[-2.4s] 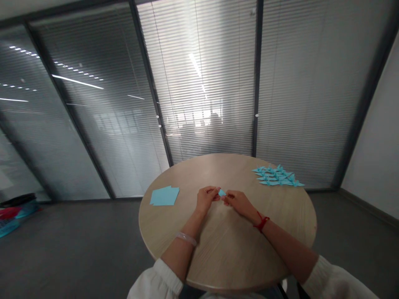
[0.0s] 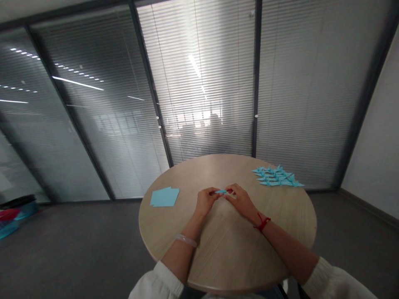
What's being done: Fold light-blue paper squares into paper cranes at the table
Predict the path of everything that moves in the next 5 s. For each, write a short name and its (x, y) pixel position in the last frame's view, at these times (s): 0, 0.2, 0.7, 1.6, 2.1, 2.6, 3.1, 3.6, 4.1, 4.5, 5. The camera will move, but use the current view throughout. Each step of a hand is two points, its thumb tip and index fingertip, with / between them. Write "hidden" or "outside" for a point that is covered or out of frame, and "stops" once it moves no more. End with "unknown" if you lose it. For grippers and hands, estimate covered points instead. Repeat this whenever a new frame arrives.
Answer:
right hand: (226, 195)/(225, 192) (226, 193)/(226, 192) (226, 193)/(225, 194) (227, 193)/(226, 193) (225, 195)/(226, 195) (224, 196)/(226, 195) (224, 199)/(224, 200) (223, 200)/(223, 199) (222, 202)/(223, 203) (221, 201)/(221, 203) (221, 201)/(222, 207)

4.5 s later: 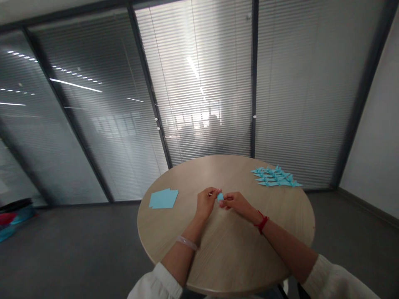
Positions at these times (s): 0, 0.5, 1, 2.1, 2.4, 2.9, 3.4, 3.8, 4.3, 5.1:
light-blue paper crane: (220, 197) (222, 197) (222, 192) (224, 192) (222, 191) (221, 190) (220, 187) (220, 188) (224, 195) (223, 193)
left hand: (220, 190)/(221, 194) (221, 189)/(221, 197) (219, 187)/(221, 194) (220, 189)/(223, 192) (220, 188)/(222, 191) (217, 187)/(220, 188) (211, 185)/(214, 187) (212, 185)/(214, 188) (221, 191)/(221, 190) (220, 191)/(220, 195)
right hand: (220, 202)/(220, 204) (220, 202)/(221, 208) (222, 196)/(223, 198) (226, 191)/(231, 190) (224, 191)/(228, 190) (226, 192)/(225, 192) (229, 189)/(229, 191) (228, 189)/(231, 192) (225, 194)/(227, 196) (226, 191)/(227, 195)

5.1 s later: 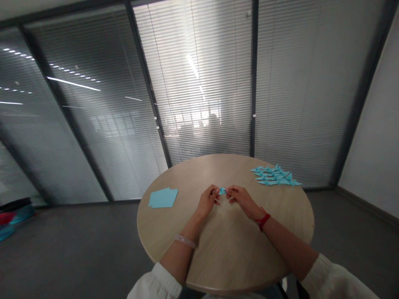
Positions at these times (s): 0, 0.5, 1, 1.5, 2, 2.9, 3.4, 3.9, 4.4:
light-blue paper crane: (223, 192) (224, 193) (223, 192) (224, 192) (223, 187) (218, 182) (225, 188) (221, 196) (220, 198)
left hand: (220, 190)/(220, 194) (222, 191)/(221, 196) (221, 189)/(221, 194) (221, 190)/(220, 196) (218, 188)/(217, 193) (217, 186)/(216, 185) (224, 194)/(220, 185) (222, 191)/(222, 192) (221, 193)/(221, 196)

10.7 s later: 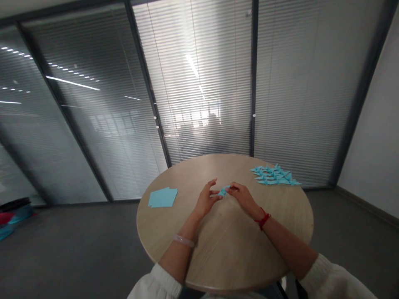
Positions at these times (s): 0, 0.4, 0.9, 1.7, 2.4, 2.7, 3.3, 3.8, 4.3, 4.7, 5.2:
light-blue paper crane: (223, 192) (221, 193) (223, 189) (223, 183) (221, 181) (221, 183) (226, 185) (236, 173) (248, 165) (245, 166) (245, 169)
left hand: (223, 198)/(218, 181) (219, 190)/(218, 192) (219, 188)/(218, 194) (214, 186)/(214, 191) (213, 184)/(214, 188) (215, 185)/(215, 188) (221, 189)/(221, 192) (234, 207)/(231, 194) (237, 218)/(236, 204) stops
right hand: (226, 189)/(229, 193) (224, 192)/(227, 198) (227, 191)/(227, 195) (233, 186)/(233, 190) (233, 183)/(230, 186) (229, 186)/(228, 187) (229, 187)/(230, 191) (239, 175)/(239, 179) (252, 164)/(252, 165) stops

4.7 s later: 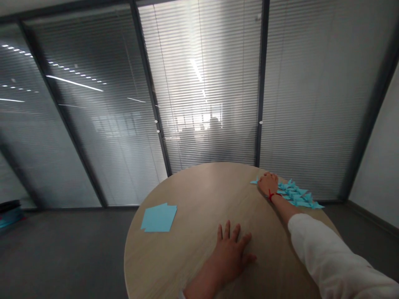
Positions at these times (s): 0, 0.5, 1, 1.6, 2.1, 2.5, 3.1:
right hand: (261, 180)/(261, 181) (262, 181)/(263, 181) (261, 167)/(266, 170) (265, 172)/(267, 179) (239, 219)/(234, 210) (236, 229)/(236, 216) (237, 230)/(236, 217)

